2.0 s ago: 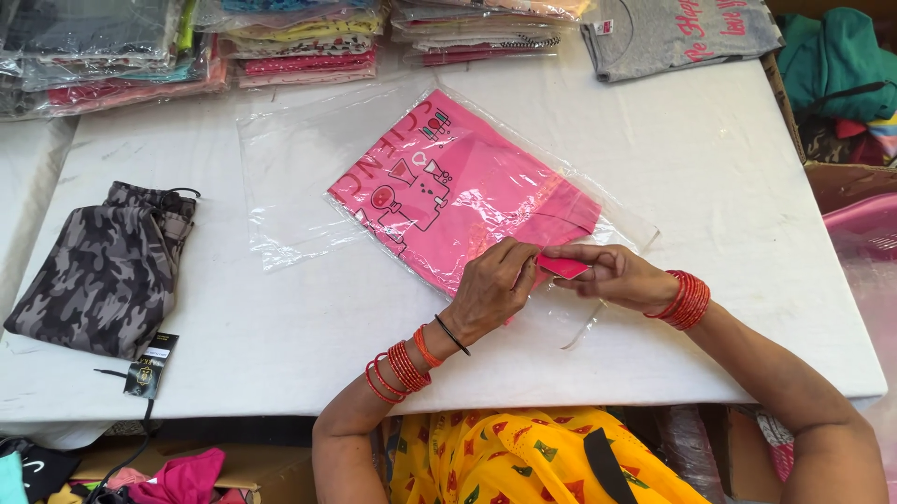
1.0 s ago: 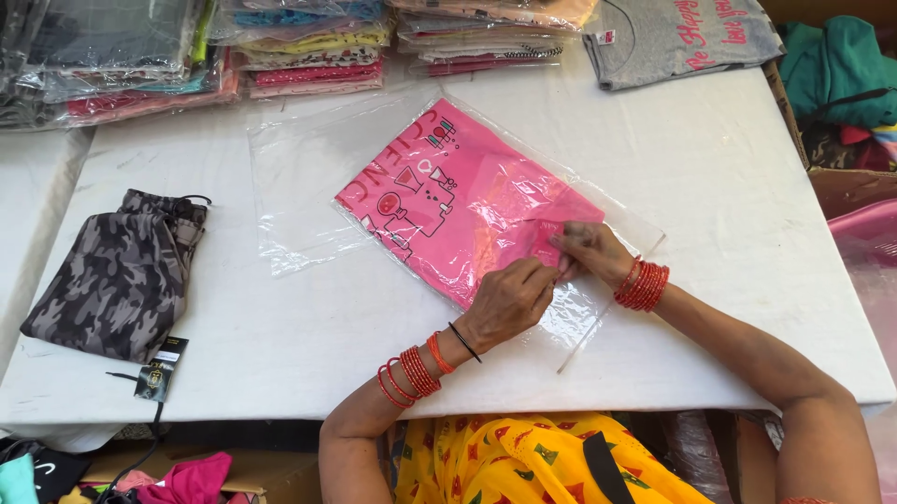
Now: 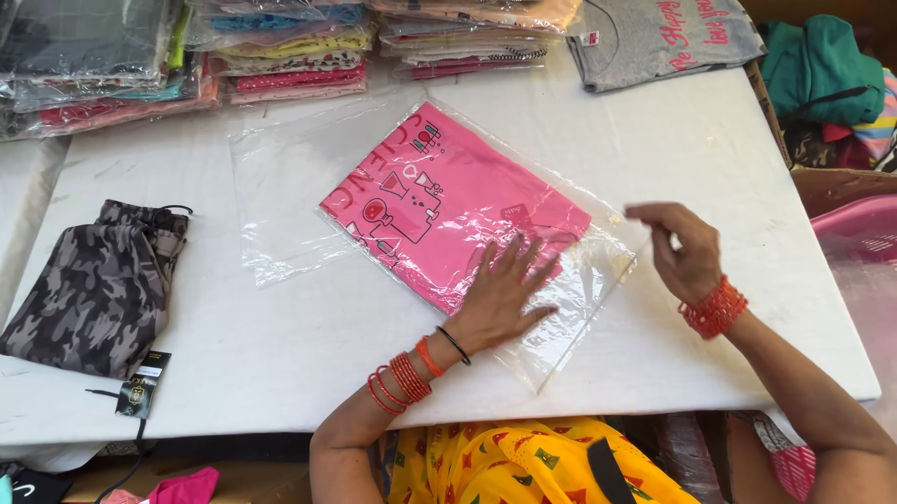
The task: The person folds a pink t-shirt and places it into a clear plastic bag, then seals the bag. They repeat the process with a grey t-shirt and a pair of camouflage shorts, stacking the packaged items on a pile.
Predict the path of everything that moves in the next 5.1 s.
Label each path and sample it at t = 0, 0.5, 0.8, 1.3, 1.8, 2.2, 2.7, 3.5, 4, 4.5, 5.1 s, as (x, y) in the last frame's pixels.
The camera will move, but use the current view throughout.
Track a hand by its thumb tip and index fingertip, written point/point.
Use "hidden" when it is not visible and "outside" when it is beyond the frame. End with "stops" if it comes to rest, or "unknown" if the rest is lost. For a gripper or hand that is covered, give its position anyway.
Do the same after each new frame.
pink t-shirt in clear plastic bag: (454, 210) (452, 223) (449, 225) (512, 205) (515, 200) (514, 193) (512, 205) (512, 197) (544, 225) (511, 249) (518, 252)
left hand: (559, 306)/(554, 251) (475, 352)/(480, 342) (463, 338)/(432, 291) (439, 297)/(422, 259) (459, 325)/(433, 263) (442, 292)/(443, 263) (421, 299)/(427, 298) (509, 316)/(524, 276) (397, 256)/(431, 236) (432, 317)/(402, 269) (457, 330)/(414, 270)
right hand: (644, 227)/(624, 218) (585, 203)/(584, 171) (572, 207)/(569, 176) (626, 265)/(628, 234) (629, 260)/(618, 226) (649, 241)/(639, 219) (620, 284)/(614, 279) (576, 294)/(562, 244) (521, 399)/(509, 328) (588, 225)/(597, 177) (628, 238)/(611, 213)

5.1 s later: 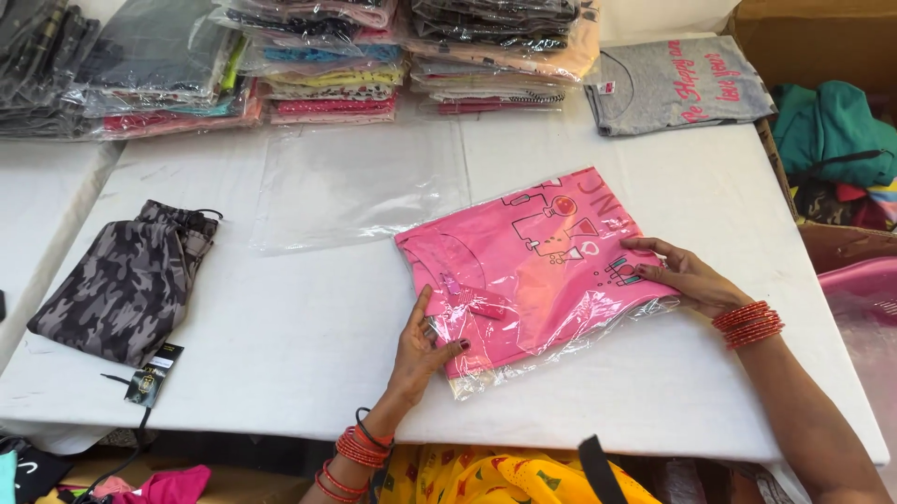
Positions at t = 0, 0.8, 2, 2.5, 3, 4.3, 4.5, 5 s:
pink t-shirt in clear plastic bag: (530, 274) (527, 286) (539, 290) (541, 305) (537, 302) (525, 296) (526, 305) (464, 302)
grey t-shirt with pink lettering: (678, 84) (678, 84) (678, 84) (692, 72) (676, 81) (771, 292) (764, 304) (793, 324)
left hand: (466, 347)/(429, 287) (433, 342)/(407, 311) (447, 350)/(449, 334) (442, 366)/(442, 344) (441, 367)/(441, 345) (435, 344)/(440, 331) (437, 343)/(442, 333) (388, 331)/(392, 312)
right hand: (638, 269)/(623, 245) (645, 310)/(628, 267) (719, 162)/(723, 146) (747, 97)/(796, 111) (735, 109)/(774, 107) (854, 400)/(849, 370) (839, 371)/(873, 335) (582, 341)/(581, 298)

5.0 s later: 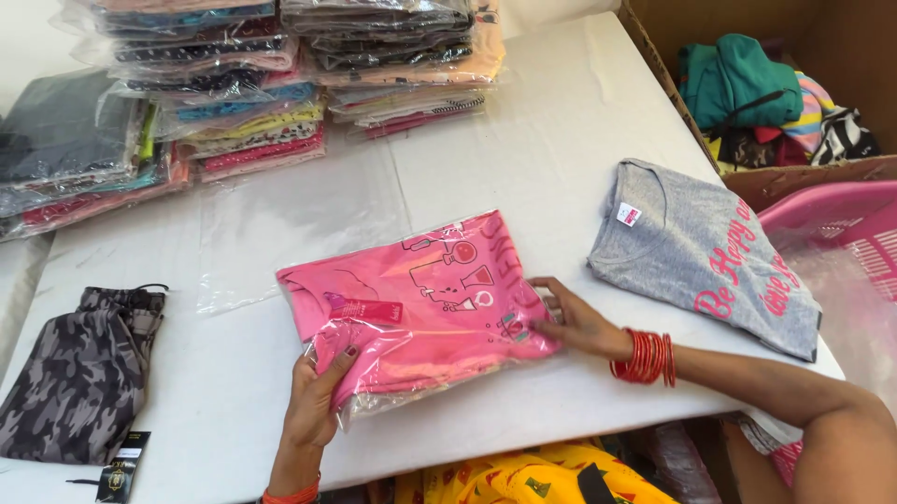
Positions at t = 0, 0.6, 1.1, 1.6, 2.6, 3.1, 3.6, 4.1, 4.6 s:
pink t-shirt in clear plastic bag: (416, 308) (624, 132) (668, 81) (612, 49) (627, 38) (628, 33) (600, 53) stops
clear plastic bag: (301, 227) (301, 227) (301, 227) (301, 227) (301, 227) (301, 227) (301, 227) (339, 220) (318, 271)
left hand: (355, 351)/(357, 333) (543, 169)/(537, 161) (588, 133)/(590, 132) (545, 99)/(528, 92) (590, 106)/(571, 78) (579, 98)/(560, 69) (590, 215)/(577, 177) (449, 235)/(430, 213) (418, 260)/(412, 257)
right hand: (537, 319)/(531, 280) (722, 131)/(720, 110) (767, 75)/(765, 63) (695, 29)/(687, 18) (610, 119)/(611, 79) (600, 103)/(602, 68) (599, 95)/(611, 64) (653, 173)/(647, 137) (677, 208)/(679, 154)

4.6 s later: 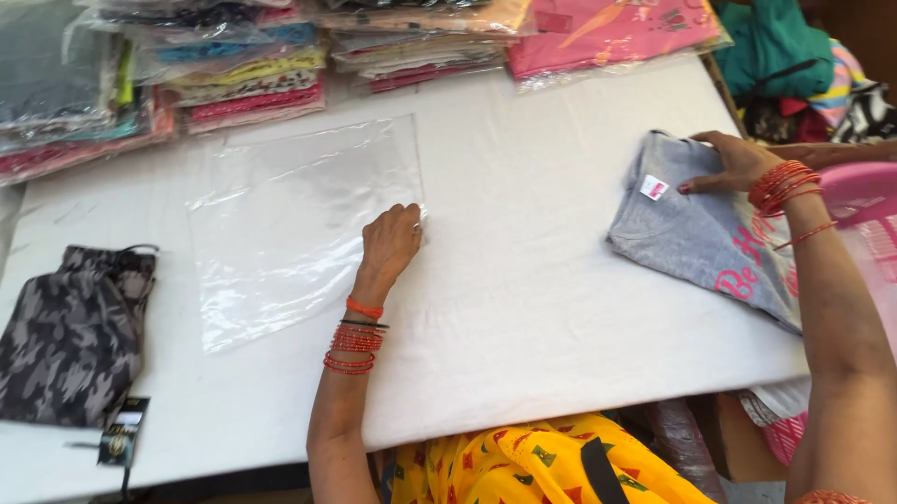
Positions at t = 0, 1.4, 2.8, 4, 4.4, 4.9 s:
grey t-shirt with pink lettering: (712, 231) (509, 253) (438, 197) (427, 188) (431, 181) (542, 166)
clear plastic bag: (308, 235) (262, 234) (262, 234) (262, 234) (262, 234) (276, 231)
left hand: (413, 229)/(408, 225) (413, 198)/(448, 207) (414, 241)/(417, 229) (469, 235)/(476, 230) (467, 199)/(498, 213) (369, 208)/(349, 206)
right hand: (683, 192)/(692, 134) (455, 273)/(420, 249) (404, 96)/(391, 76) (492, 212)/(467, 190) (477, 252)/(473, 203) (601, 163)/(572, 146)

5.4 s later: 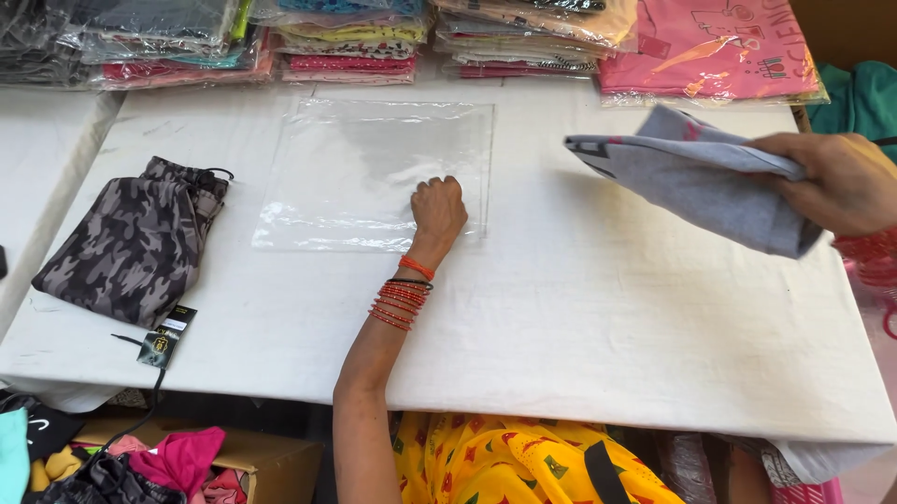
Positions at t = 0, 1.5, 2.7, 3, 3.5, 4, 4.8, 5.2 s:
grey t-shirt with pink lettering: (701, 179) (540, 224) (527, 240) (542, 224) (515, 202) (430, 172) (397, 150) (404, 165)
clear plastic bag: (376, 179) (368, 206) (393, 180) (412, 182) (427, 172) (423, 167) (427, 161) (425, 182)
left hand: (452, 202)/(446, 201) (459, 205)/(459, 204) (490, 163)/(489, 163) (504, 167)/(502, 163) (508, 168)/(507, 169) (502, 171)/(503, 164) (503, 181)/(501, 173) (486, 218)/(494, 184)
right hand: (769, 183)/(743, 149) (628, 249)/(581, 227) (618, 252)/(566, 247) (639, 236)/(592, 207) (587, 225)/(552, 200) (513, 212)/(494, 196) (451, 183)/(439, 166) (469, 204)/(455, 175)

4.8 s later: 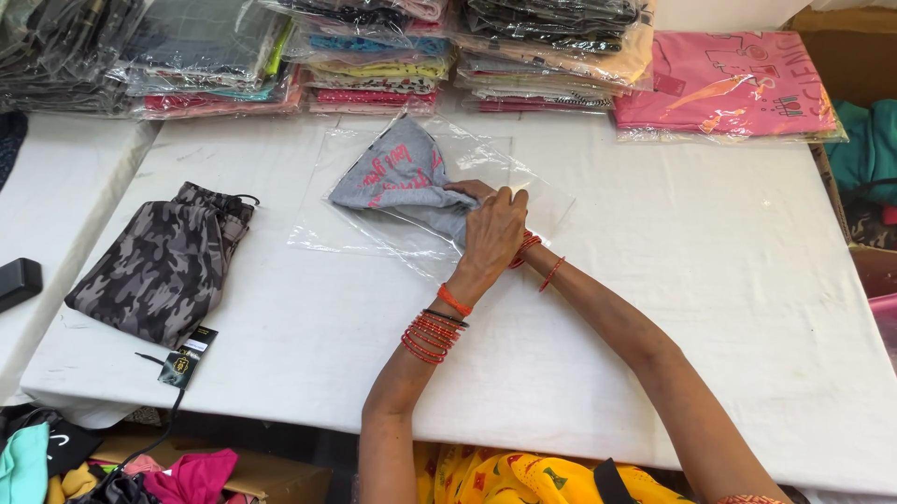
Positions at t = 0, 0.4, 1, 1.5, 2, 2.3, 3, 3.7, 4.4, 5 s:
grey t-shirt with pink lettering: (411, 182) (418, 198) (490, 219) (498, 217) (505, 222) (501, 223) (500, 233) (510, 238) (502, 242) (512, 241)
clear plastic bag: (442, 199) (442, 216) (508, 229) (515, 230) (518, 232) (512, 230) (513, 240) (521, 245) (510, 252) (520, 250)
left hand: (514, 214)/(512, 206) (497, 250)/(506, 218) (550, 301)/(577, 266) (562, 306)/(579, 285) (568, 306)/(573, 297) (570, 308)/(581, 293) (484, 226)/(478, 203) (427, 217)/(418, 193) (471, 232)/(463, 202) (426, 214)/(410, 191)
right hand: (462, 214)/(451, 197) (481, 235)/(467, 207) (576, 234)/(561, 207) (567, 236)/(563, 206) (553, 307)/(531, 259) (551, 291)/(525, 262) (548, 303)/(532, 269) (510, 275)/(505, 234) (506, 256)/(505, 214) (625, 250)/(624, 243)

